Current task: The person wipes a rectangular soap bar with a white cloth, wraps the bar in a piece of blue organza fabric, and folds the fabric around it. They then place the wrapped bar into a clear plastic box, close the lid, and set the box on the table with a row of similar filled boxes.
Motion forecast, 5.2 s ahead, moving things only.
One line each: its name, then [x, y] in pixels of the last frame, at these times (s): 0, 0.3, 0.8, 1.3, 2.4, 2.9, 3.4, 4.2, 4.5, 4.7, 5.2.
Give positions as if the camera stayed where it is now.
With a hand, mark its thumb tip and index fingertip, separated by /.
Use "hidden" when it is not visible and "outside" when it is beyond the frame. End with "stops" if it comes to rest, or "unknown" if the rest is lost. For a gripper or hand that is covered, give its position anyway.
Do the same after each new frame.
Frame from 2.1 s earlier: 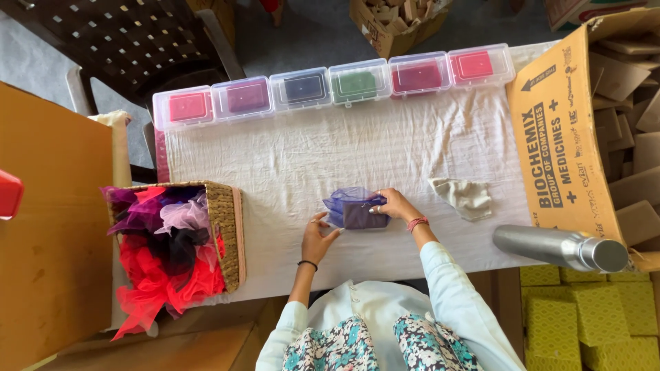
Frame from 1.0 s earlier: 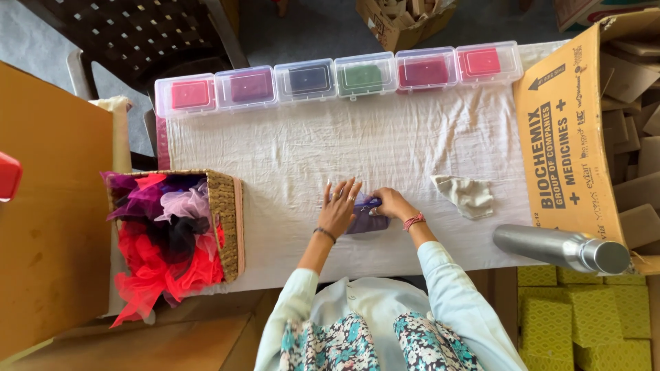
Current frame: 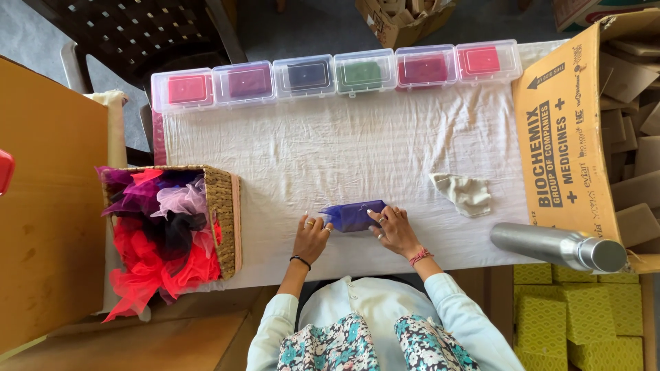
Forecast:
left hand: [326, 228]/[328, 226] [330, 225]/[325, 222] [363, 234]/[370, 205] [350, 227]/[356, 213] [347, 218]/[334, 211] [343, 222]/[332, 204] [346, 224]/[335, 220] [355, 219]/[350, 217] [357, 229]/[355, 216] [348, 228]/[356, 214] [348, 219]/[350, 207]
right hand: [374, 229]/[368, 212] [373, 230]/[365, 213] [376, 228]/[368, 215] [378, 232]/[370, 215] [381, 216]/[383, 213] [384, 213]/[386, 206] [381, 211]/[385, 205] [374, 218]/[369, 208] [373, 216]/[368, 209] [370, 217]/[368, 213] [368, 220]/[360, 209]

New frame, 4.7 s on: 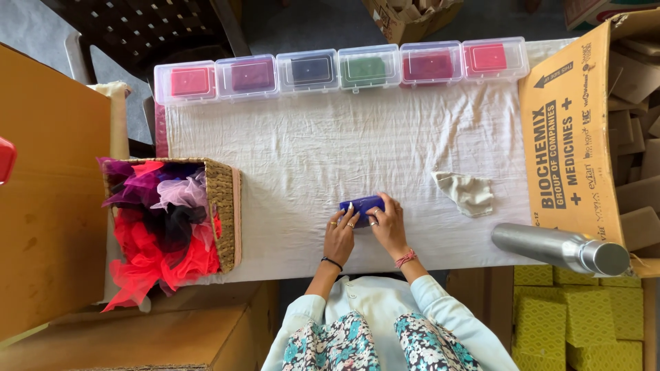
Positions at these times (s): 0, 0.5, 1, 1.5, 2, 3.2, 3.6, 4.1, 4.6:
left hand: [349, 227]/[357, 212] [349, 217]/[351, 206] [352, 220]/[351, 204] [347, 225]/[339, 205] [345, 221]/[348, 205] [351, 216]/[349, 201] [351, 218]/[356, 212] stops

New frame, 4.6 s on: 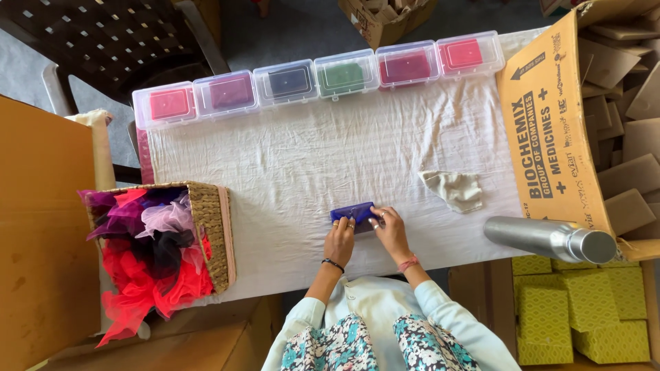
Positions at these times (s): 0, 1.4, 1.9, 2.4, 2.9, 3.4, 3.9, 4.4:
left hand: [350, 226]/[351, 221] [347, 225]/[351, 216] [344, 229]/[341, 214] [343, 225]/[328, 216] [345, 223]/[326, 207] [348, 225]/[345, 216] [347, 222]/[331, 203] [353, 230]/[338, 203]
right hand: [370, 219]/[371, 208] [361, 225]/[351, 210] [354, 240]/[348, 219] [359, 237]/[352, 221] [352, 214]/[357, 212] [359, 210]/[359, 208] [355, 211]/[356, 201] [355, 222]/[360, 196]

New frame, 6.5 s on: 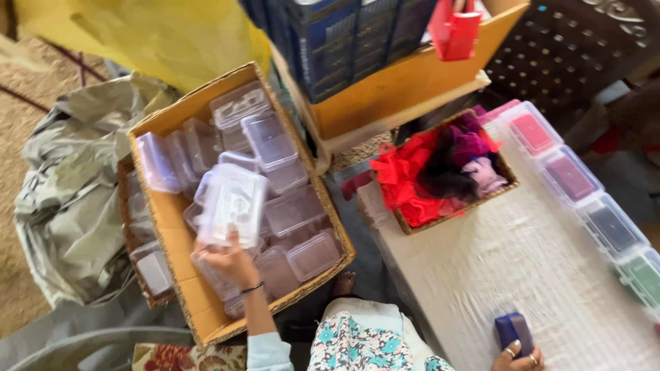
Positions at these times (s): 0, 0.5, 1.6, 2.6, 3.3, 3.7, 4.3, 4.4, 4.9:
soap bar wrapped in blue organza: [515, 334] hidden outside stops
white wiping cloth: outside outside [552, 368] outside [543, 360] [545, 348] [559, 356] [553, 356] [562, 370]
clear plastic box with hinged lid: [233, 208] [475, 298] [510, 338] [508, 358] [505, 357] [509, 351] [535, 356] [540, 346] [522, 361]
left hand: [239, 227]/[211, 229] [451, 298]/[451, 265] [488, 366]/[498, 292] outside/[515, 313] outside/[517, 316] outside/[525, 312] outside/[545, 335] [502, 370]/[526, 304] outside/[544, 335]
right hand: [519, 346]/[537, 353] [518, 325]/[518, 304] outside/[526, 360] [515, 344]/[526, 325] [513, 343]/[507, 326] [517, 341]/[528, 320] [503, 342]/[529, 322] [501, 348]/[521, 326] [523, 350]/[539, 330]

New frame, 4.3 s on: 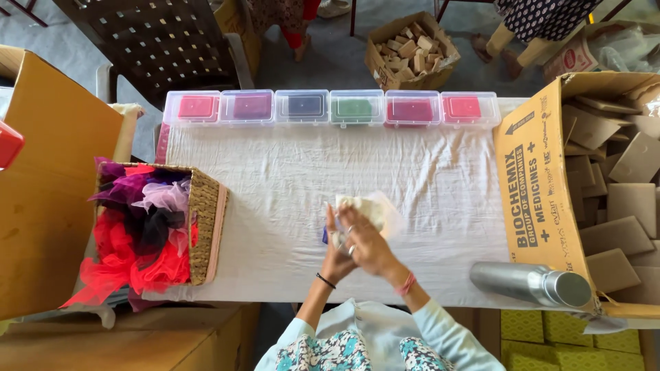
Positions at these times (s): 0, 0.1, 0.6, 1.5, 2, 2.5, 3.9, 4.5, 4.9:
white wiping cloth: [361, 213] [358, 219] [377, 214] [374, 230] [371, 238] [379, 226] [363, 235] [394, 199] [372, 212]
clear plastic box with hinged lid: [366, 222] [359, 215] [360, 238] [357, 218] [358, 229] [359, 229] [372, 236] [373, 227] [371, 223]
left hand: [374, 255]/[347, 210] [366, 253]/[322, 207] [372, 268]/[344, 214] [358, 235]/[312, 225] [359, 252]/[309, 216] [364, 257]/[312, 213] [375, 270]/[338, 212] [376, 272]/[343, 213] [374, 263]/[337, 203]
right hand: [350, 236]/[343, 208] [352, 242]/[343, 217] [367, 221]/[357, 201] [372, 234]/[377, 209] [372, 242]/[364, 225] [380, 222]/[379, 214] [368, 229]/[366, 221] [390, 207]/[391, 197] [376, 216]/[371, 206]

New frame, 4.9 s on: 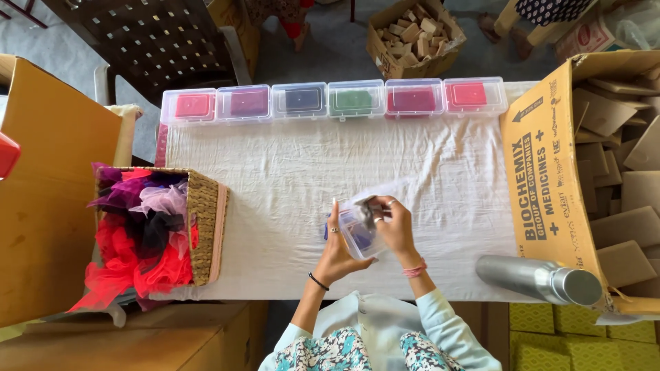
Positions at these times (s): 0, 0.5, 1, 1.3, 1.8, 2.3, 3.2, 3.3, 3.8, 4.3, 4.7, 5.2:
white wiping cloth: [371, 211] [369, 239] [391, 230] [407, 219] [346, 210] [353, 198] [332, 216] [337, 221] [373, 181] [371, 223] [375, 193] [375, 184]
clear plastic box with hinged lid: [371, 222] [399, 219] [359, 234] [360, 227] [337, 210] [337, 210] [356, 208] [350, 205] [349, 217] [351, 201] [343, 196] [354, 223]
left hand: [375, 262]/[335, 202] [383, 272]/[360, 214] [317, 219]/[330, 223] [313, 221]/[334, 219] [305, 220]/[319, 211] [307, 219]/[327, 209] [317, 215]/[337, 205] [309, 215]/[335, 202] [322, 224]/[342, 209] [317, 224]/[333, 209] [348, 224]/[348, 206] [337, 237]/[361, 232]
right hand: [376, 213]/[371, 203] [364, 236]/[359, 226] [403, 220]/[393, 231] [411, 209]/[409, 206] [356, 232]/[347, 221] [361, 223]/[356, 203] [344, 245]/[330, 228] [349, 252]/[337, 236] [379, 203]/[375, 182] [370, 228]/[377, 206] [361, 211]/[359, 185] [349, 211]/[359, 171]

